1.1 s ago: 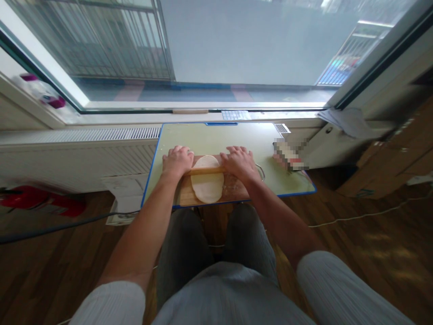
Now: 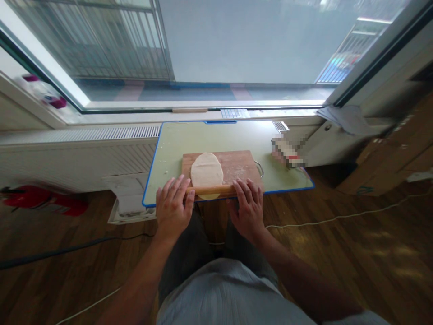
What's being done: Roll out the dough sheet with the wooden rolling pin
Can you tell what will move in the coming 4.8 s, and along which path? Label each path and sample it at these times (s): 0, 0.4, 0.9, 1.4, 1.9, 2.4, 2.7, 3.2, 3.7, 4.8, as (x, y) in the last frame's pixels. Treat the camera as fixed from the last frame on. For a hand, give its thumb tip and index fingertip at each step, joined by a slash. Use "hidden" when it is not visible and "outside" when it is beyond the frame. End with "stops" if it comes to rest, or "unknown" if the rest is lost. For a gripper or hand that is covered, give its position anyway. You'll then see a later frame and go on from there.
wooden rolling pin: (210, 190) (210, 192) (209, 189) (209, 177) (208, 166) (207, 158) (207, 158) (208, 162) (209, 166) (210, 176)
left hand: (192, 192)/(191, 179) (191, 197)/(190, 183) (193, 190)/(189, 176) (194, 168)/(191, 160) (195, 151)/(192, 149) (193, 135)/(192, 137) (196, 135)/(194, 138) (197, 146)/(194, 146) (197, 153)/(195, 149) (198, 172)/(194, 163)
right hand: (231, 200)/(232, 181) (230, 206)/(233, 186) (228, 196)/(232, 180) (221, 170)/(227, 163) (220, 152)/(219, 150) (220, 135)/(224, 140) (221, 136)/(225, 140) (220, 144)/(224, 146) (219, 155)/(221, 152) (223, 171)/(229, 160)

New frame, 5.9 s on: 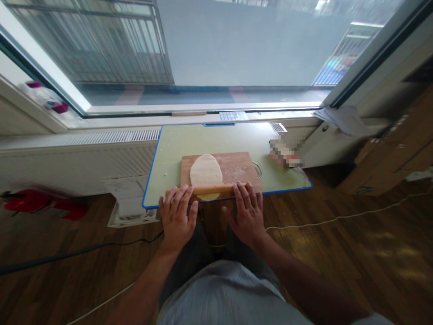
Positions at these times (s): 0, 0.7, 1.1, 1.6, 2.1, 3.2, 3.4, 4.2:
wooden rolling pin: (210, 190) (210, 192) (210, 196) (210, 192) (209, 185) (210, 186) (210, 184) (207, 176)
left hand: (195, 204)/(192, 189) (194, 186)/(194, 175) (193, 198)/(194, 184) (194, 192)/(193, 179) (194, 176)/(194, 168) (197, 193)/(194, 178) (197, 189)/(194, 175) (197, 169)/(195, 162)
right hand: (226, 206)/(234, 185) (225, 189)/(227, 178) (227, 199)/(227, 186) (226, 193)/(227, 181) (221, 175)/(224, 168) (218, 197)/(224, 178) (218, 193)/(223, 174) (215, 173)/(220, 161)

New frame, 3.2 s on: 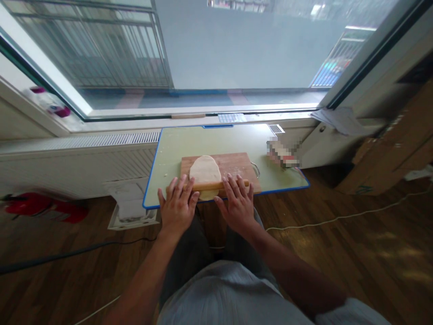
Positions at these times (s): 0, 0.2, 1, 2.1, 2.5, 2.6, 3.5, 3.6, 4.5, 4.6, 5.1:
wooden rolling pin: (209, 186) (209, 184) (206, 177) (205, 166) (205, 161) (205, 161) (205, 164) (205, 164) (206, 169) (206, 170) (207, 173)
left hand: (197, 194)/(194, 178) (197, 189)/(193, 176) (196, 170)/(194, 163) (194, 149)/(194, 150) (192, 142)/(191, 145) (192, 141)/(192, 144) (194, 148)/(193, 149) (194, 148)/(193, 149) (195, 160)/(194, 156) (195, 160)/(194, 156) (196, 166)/(195, 162)
right hand: (217, 197)/(222, 178) (217, 193)/(221, 175) (214, 173)/(219, 162) (209, 151)/(215, 149) (211, 143)/(217, 144) (211, 142)/(217, 143) (213, 148)/(217, 147) (214, 149)/(216, 148) (214, 159)/(220, 159) (214, 160)/(220, 160) (216, 166)/(221, 159)

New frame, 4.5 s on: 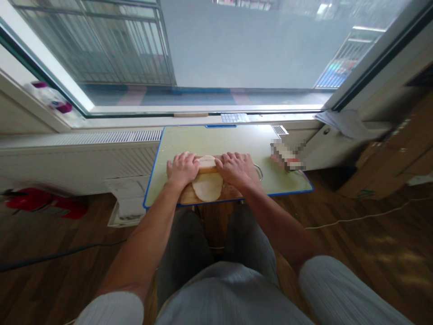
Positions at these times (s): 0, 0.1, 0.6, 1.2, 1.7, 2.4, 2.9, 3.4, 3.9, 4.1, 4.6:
wooden rolling pin: (208, 170) (208, 171) (209, 174) (209, 178) (209, 182) (210, 187) (210, 180) (209, 171) (208, 166) stops
left hand: (197, 160)/(196, 156) (197, 160)/(196, 156) (198, 166)/(197, 162) (199, 176)/(197, 167) (200, 189)/(197, 175) (200, 200)/(197, 182) (200, 180)/(197, 167) (199, 162)/(198, 156) (199, 153)/(198, 152) (199, 151)/(198, 150) (197, 147)/(197, 149)
right hand: (217, 160)/(223, 160) (217, 160)/(223, 160) (218, 167)/(224, 160) (220, 178)/(226, 165) (221, 192)/(228, 173) (223, 204)/(230, 182) (220, 185)/(228, 168) (217, 163)/(222, 158) (215, 156)/(219, 152) (214, 151)/(220, 150) (213, 148)/(219, 149)

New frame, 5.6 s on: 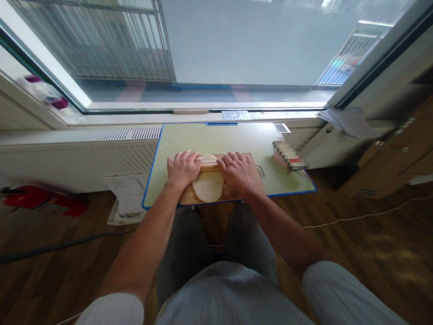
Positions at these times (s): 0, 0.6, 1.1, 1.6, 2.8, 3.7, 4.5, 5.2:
wooden rolling pin: (210, 169) (211, 177) (210, 187) (210, 192) (211, 185) (210, 176) (211, 173) (211, 165)
left hand: (199, 158)/(199, 155) (200, 176)/(198, 165) (198, 198)/(199, 184) (201, 203)/(201, 187) (201, 186)/(200, 173) (200, 167)/(201, 161) (202, 175)/(200, 161) (200, 160)/(200, 154)
right hand: (219, 160)/(223, 160) (222, 180)/(227, 166) (226, 200)/(229, 183) (227, 200)/(228, 184) (222, 186)/(227, 172) (219, 174)/(222, 163) (212, 176)/(218, 161) (219, 165)/(221, 155)

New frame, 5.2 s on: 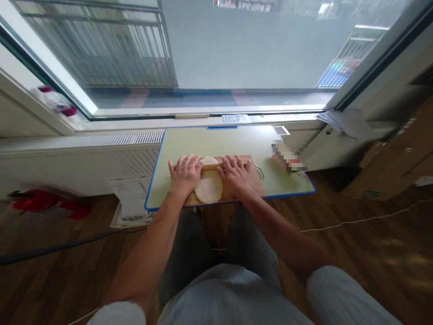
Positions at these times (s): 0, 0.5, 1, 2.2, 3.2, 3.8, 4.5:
wooden rolling pin: (211, 167) (211, 160) (212, 157) (213, 164) (211, 172) (209, 171) (208, 177)
left hand: (200, 163)/(200, 157) (199, 150)/(201, 153) (198, 146)/(199, 148) (202, 160)/(202, 156) (196, 172)/(199, 168) (190, 163)/(192, 160) (188, 170)/(189, 160)
right hand: (219, 167)/(221, 157) (220, 154)/(222, 156) (224, 150)/(223, 153) (225, 162)/(228, 155) (228, 173)/(230, 167) (227, 164)/(227, 160) (228, 171)/(228, 168)

